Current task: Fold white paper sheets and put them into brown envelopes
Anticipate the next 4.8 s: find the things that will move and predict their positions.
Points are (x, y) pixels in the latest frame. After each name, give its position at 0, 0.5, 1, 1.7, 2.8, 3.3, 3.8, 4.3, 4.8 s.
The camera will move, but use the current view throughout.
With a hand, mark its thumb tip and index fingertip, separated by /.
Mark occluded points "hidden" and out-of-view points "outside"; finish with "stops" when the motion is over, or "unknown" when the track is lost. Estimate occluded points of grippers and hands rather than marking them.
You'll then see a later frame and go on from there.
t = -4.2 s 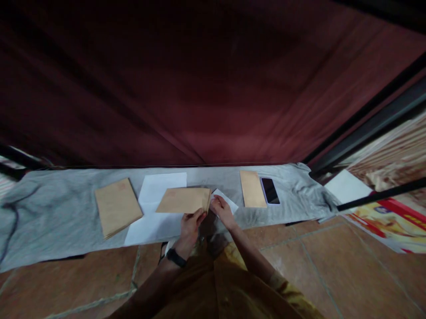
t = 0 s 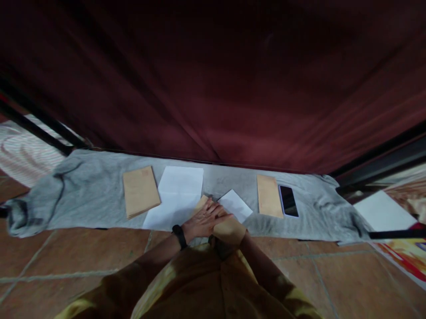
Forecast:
brown envelope: (220, 223) (219, 222) (207, 208) (202, 204) (196, 202) stops
folded white paper: (235, 206) (235, 206) (235, 206) (235, 206) (242, 205) (248, 204) (240, 219) (241, 209) (243, 207)
left hand: (213, 226)/(231, 215) (212, 227)/(227, 211) (197, 216)/(210, 195) (192, 215)/(203, 192) (224, 222)/(242, 221) unknown

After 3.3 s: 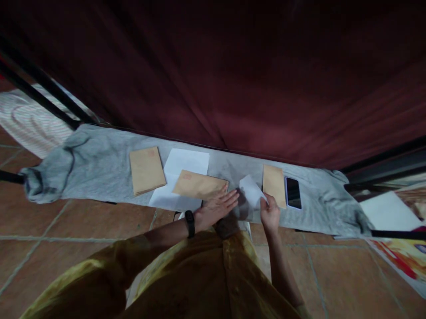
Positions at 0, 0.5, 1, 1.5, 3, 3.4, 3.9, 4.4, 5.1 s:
brown envelope: (200, 186) (200, 186) (200, 186) (200, 186) (204, 185) (205, 185) (206, 184) (208, 187) (211, 187)
folded white paper: (252, 191) (241, 205) (243, 196) (246, 194) (247, 196) (247, 196) (247, 196) (247, 196) (243, 196)
right hand: (261, 199)/(259, 195) (254, 201)/(248, 199) (253, 191)/(247, 189) (239, 196)/(239, 188) (249, 203)/(258, 195) (232, 192)/(230, 188) (219, 184)/(217, 186) unknown

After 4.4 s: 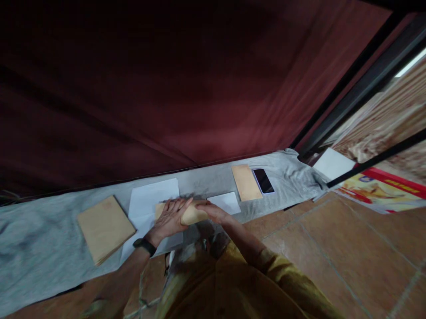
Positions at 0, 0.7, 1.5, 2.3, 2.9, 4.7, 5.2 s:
brown envelope: (184, 214) (187, 212) (185, 213) (185, 213) (193, 213) (201, 194) (207, 194)
folded white paper: (224, 205) (222, 205) (224, 201) (216, 207) (214, 205) hidden hidden
left hand: (185, 224)/(191, 199) (185, 224)/(187, 198) (184, 226)/(185, 199) (185, 227)/(186, 200) (191, 228)/(193, 200) (204, 218)/(204, 215) unknown

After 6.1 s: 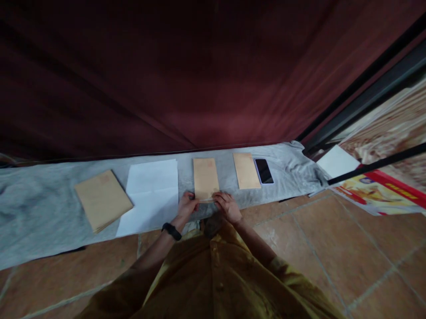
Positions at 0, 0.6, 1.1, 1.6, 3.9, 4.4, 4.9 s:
left hand: (199, 199)/(195, 196) (201, 199)/(203, 200) (208, 209)/(212, 200) (207, 215)/(209, 200) (212, 197)/(211, 200) (209, 199)/(207, 202) unknown
right hand: (215, 203)/(211, 198) (216, 198)/(214, 198) (215, 198)/(213, 196) (211, 211)/(210, 199) (215, 196)/(216, 200) (220, 195)/(223, 198) (216, 203)/(213, 194)

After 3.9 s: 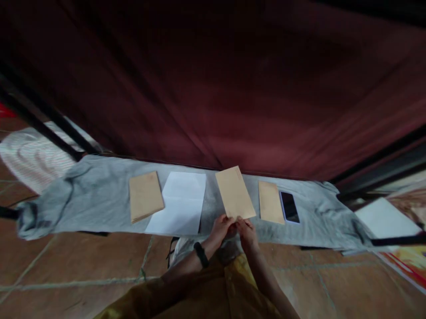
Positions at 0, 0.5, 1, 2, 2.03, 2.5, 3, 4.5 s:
brown envelope: (235, 193) (235, 201) (234, 199) (258, 197) (257, 196) (235, 200) (233, 200) (244, 201)
right hand: (239, 217)/(238, 222) (243, 218)/(245, 223) (237, 226)/(236, 215) (265, 217)/(260, 220) (264, 217)/(258, 218) (236, 229)/(233, 216) (238, 234)/(239, 221) (250, 222)/(251, 226)

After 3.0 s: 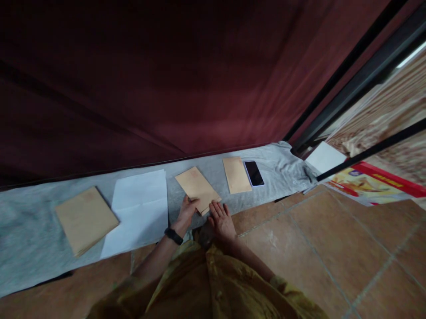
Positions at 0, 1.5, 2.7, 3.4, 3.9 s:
brown envelope: (198, 189) (206, 187) (211, 180) (223, 175) (237, 174)
right hand: (210, 219)/(209, 206) (216, 204)/(219, 207) (226, 200)/(224, 201) (240, 192)/(239, 193) (251, 186)/(251, 189)

